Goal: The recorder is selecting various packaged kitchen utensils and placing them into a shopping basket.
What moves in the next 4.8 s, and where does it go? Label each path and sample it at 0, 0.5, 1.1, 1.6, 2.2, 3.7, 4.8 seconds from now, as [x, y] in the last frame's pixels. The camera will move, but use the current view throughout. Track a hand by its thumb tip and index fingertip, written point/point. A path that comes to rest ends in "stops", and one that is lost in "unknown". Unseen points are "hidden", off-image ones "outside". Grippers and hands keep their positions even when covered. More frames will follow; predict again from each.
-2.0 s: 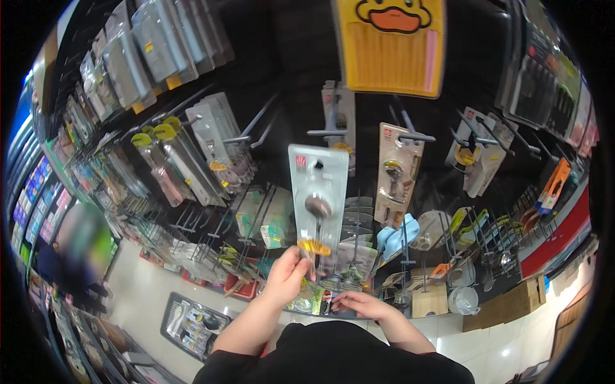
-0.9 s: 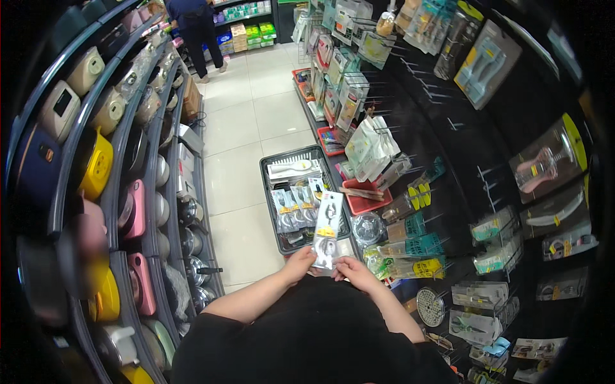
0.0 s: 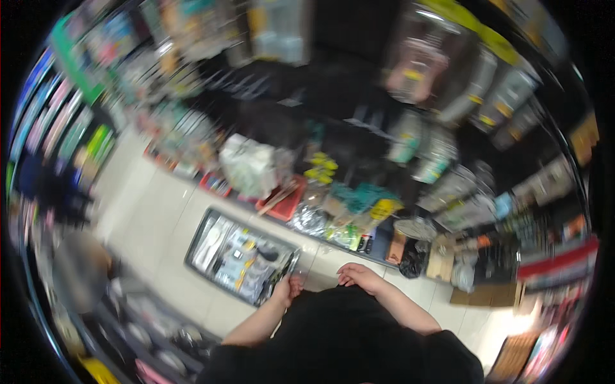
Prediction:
fork in pale blue card pack: [517, 119] [517, 119] [492, 113] [504, 127] [495, 126] [289, 255] [252, 249]
left hand: [286, 273]/[295, 279] [440, 237]/[438, 240] [484, 146]/[477, 137] [495, 156]/[491, 151] [486, 153]/[486, 151] [304, 288]/[303, 284] [300, 263]/[303, 265]
right hand: [342, 272]/[337, 274] [407, 265]/[399, 264] [447, 266]/[441, 264] [444, 261]/[438, 259] [439, 262]/[433, 262] [315, 269]/[311, 274] [344, 267]/[338, 269]

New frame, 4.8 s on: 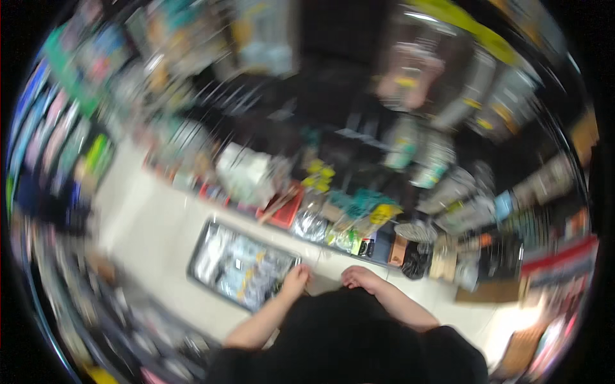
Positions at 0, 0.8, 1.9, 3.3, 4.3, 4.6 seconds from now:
fork in pale blue card pack: [515, 119] [515, 119] [506, 116] [411, 265] [251, 301] [242, 287]
left hand: [304, 269]/[307, 271] [454, 233]/[457, 227] [488, 140]/[486, 138] [396, 313]/[399, 310] [270, 320]/[272, 318] [262, 303]/[268, 302]
right hand: [348, 272]/[342, 274] [440, 274]/[432, 272] [470, 273]/[466, 271] [404, 288]/[399, 291] [277, 311]/[279, 313] [277, 293]/[277, 296]

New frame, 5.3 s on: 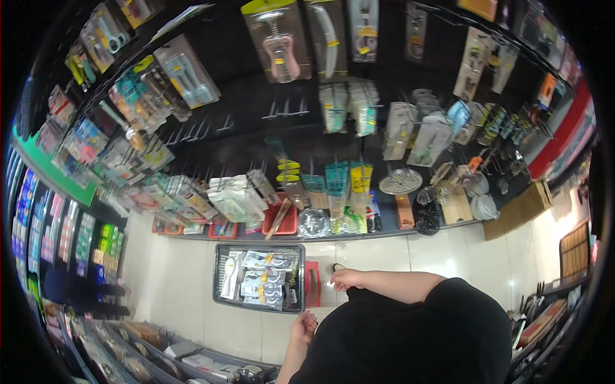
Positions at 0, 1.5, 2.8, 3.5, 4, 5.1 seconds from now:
small green and white packet: [365, 115] [371, 122] [379, 192] [393, 250] [358, 287] [256, 316]
left hand: [304, 313]/[308, 312] [374, 132]/[369, 131] [375, 198]/[375, 203] [372, 266]/[377, 268] [339, 313]/[346, 311] [255, 326]/[253, 322]
right hand: [332, 279]/[330, 284] [408, 197]/[403, 199] [392, 206]/[386, 204] [399, 259]/[394, 258] [365, 295]/[362, 291] [270, 325]/[271, 326]

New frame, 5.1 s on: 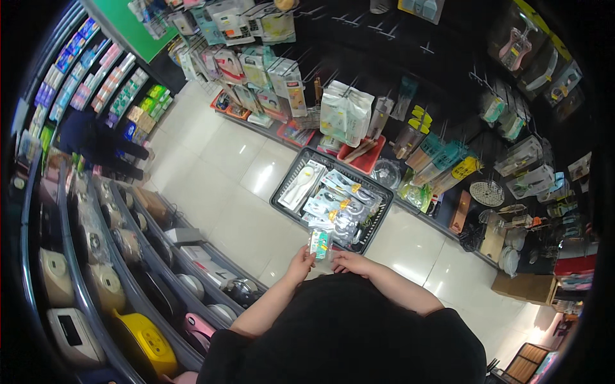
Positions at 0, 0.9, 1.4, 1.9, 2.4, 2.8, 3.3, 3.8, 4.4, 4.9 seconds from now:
small green and white packet: [320, 243] [303, 200] stops
small green and white packet: [513, 125] [513, 125] [513, 125] [513, 125] [513, 125] [513, 125] [513, 125] [513, 125] [518, 132] [514, 173]
left hand: [314, 254]/[311, 248] [286, 214]/[286, 211] [311, 225]/[314, 220] [360, 263]/[362, 259] [399, 282]/[400, 279] [420, 258]/[422, 256] [492, 153]/[489, 147] [502, 139]/[499, 133] [512, 147]/[509, 141] [502, 190]/[501, 181]
right hand: [334, 259]/[330, 260] [331, 245]/[327, 245] [342, 271]/[337, 267] [396, 311]/[391, 306] [417, 329]/[413, 325] [437, 312]/[433, 308] [473, 262]/[470, 258] [483, 241]/[478, 237] [501, 194]/[496, 191] [507, 194]/[501, 187]

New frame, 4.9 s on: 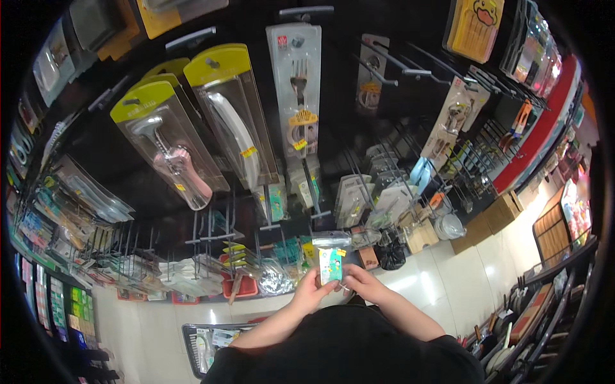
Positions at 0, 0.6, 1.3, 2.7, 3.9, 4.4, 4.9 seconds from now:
small green and white packet: [331, 263] [358, 308] [347, 381] [228, 365] [221, 367] stops
left hand: [335, 282]/[331, 268] [352, 320]/[352, 317] outside [227, 371]/[229, 370] outside/[301, 383] [326, 376]/[329, 372] [299, 304]/[298, 300]
right hand: [346, 277]/[338, 270] [360, 325]/[356, 315] outside/[345, 383] outside outside [370, 375]/[365, 375] [372, 349]/[367, 348]

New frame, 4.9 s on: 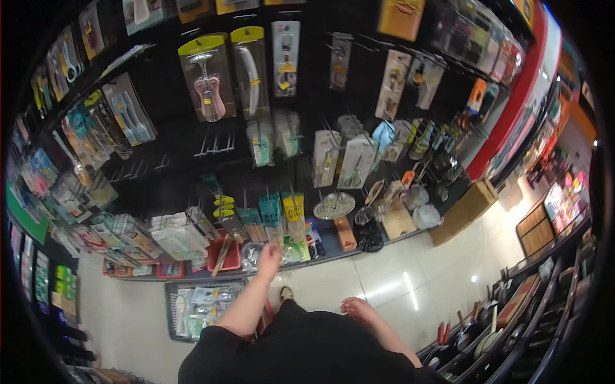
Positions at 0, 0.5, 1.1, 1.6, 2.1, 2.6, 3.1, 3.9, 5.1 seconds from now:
small green and white packet: [261, 149] [263, 154] [261, 165] [273, 193] [296, 226] [299, 304] [255, 347] [215, 362] [211, 330]
left hand: [277, 250]/[276, 247] [260, 166]/[260, 165] [261, 180]/[258, 176] [269, 209]/[268, 203] [291, 241]/[288, 235] [299, 318]/[296, 316] [254, 362]/[251, 357] [212, 374]/[213, 370] [202, 346]/[202, 344]
right hand: [347, 302]/[343, 301] [324, 257]/[318, 258] [316, 236]/[311, 239] [308, 232]/[303, 235] [302, 247]/[298, 243] [307, 313]/[303, 312] [261, 357]/[260, 355] [220, 370]/[222, 366] [227, 347]/[225, 349]

